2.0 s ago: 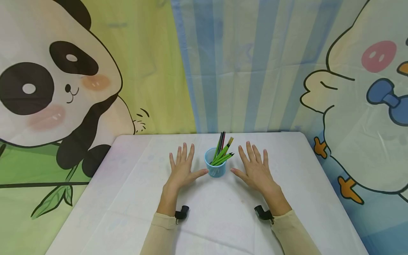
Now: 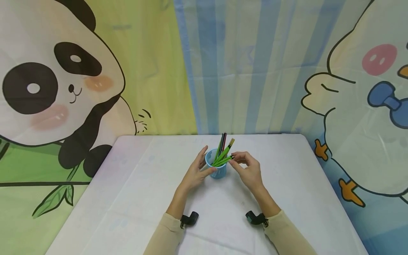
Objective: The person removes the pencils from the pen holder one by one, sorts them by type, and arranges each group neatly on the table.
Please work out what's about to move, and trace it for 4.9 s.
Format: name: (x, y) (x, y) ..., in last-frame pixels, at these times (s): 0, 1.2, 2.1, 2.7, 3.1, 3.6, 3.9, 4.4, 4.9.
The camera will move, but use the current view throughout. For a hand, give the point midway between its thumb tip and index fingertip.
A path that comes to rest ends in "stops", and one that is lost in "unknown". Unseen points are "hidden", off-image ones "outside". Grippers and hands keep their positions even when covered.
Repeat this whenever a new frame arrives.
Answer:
green pencil: (223, 161) (222, 161) (227, 157) (243, 150) (248, 153) (248, 157) (244, 159) (242, 166) (241, 168)
right hand: (231, 160) (226, 160) (232, 152) (248, 139) (251, 140) (248, 143) (243, 147) (239, 153) (238, 158)

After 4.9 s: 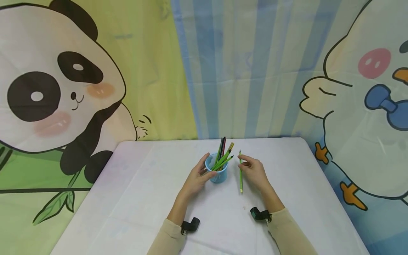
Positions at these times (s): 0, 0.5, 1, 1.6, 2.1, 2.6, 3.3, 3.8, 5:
right hand: (238, 161) (235, 166) (233, 168) (232, 169) (232, 169) (234, 162) (237, 153) (235, 155) (228, 162)

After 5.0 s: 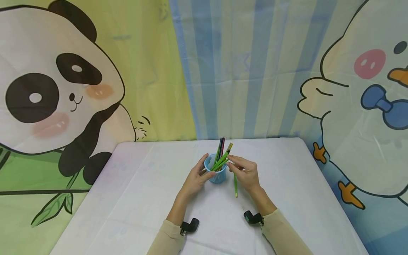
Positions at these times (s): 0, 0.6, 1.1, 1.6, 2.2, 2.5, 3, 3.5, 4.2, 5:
green pencil: (222, 164) (222, 164) (224, 163) (230, 159) (237, 157) (239, 156) (246, 157) (247, 160) (243, 166) (242, 173)
right hand: (227, 162) (227, 161) (232, 157) (241, 150) (249, 146) (250, 146) (252, 145) (250, 145) (242, 151) (239, 158)

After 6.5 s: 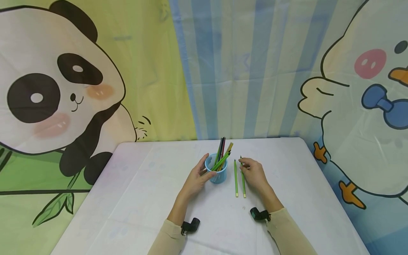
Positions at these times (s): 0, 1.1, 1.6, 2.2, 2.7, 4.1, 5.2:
right hand: (239, 164) (237, 166) (237, 166) (237, 165) (237, 165) (236, 156) (232, 153)

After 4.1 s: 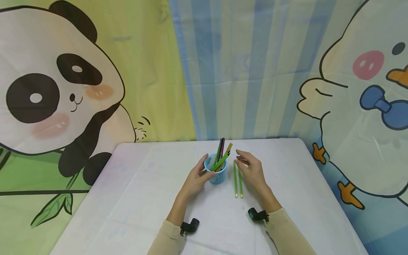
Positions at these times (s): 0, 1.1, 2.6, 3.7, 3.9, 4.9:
right hand: (235, 156) (232, 154) (225, 159) (225, 159) (226, 159) (231, 156)

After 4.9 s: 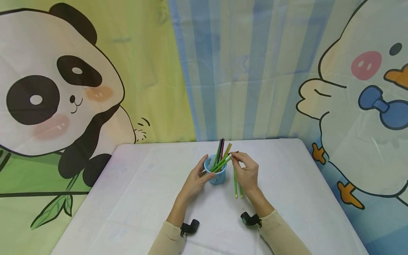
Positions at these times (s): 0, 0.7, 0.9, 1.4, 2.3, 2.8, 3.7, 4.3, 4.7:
green pencil: (225, 161) (231, 158) (233, 157) (243, 155) (248, 158) (249, 160) (250, 170) (248, 177) (248, 177)
right hand: (230, 156) (237, 152) (240, 151) (250, 148) (251, 147) (251, 148) (246, 154) (244, 162) (243, 163)

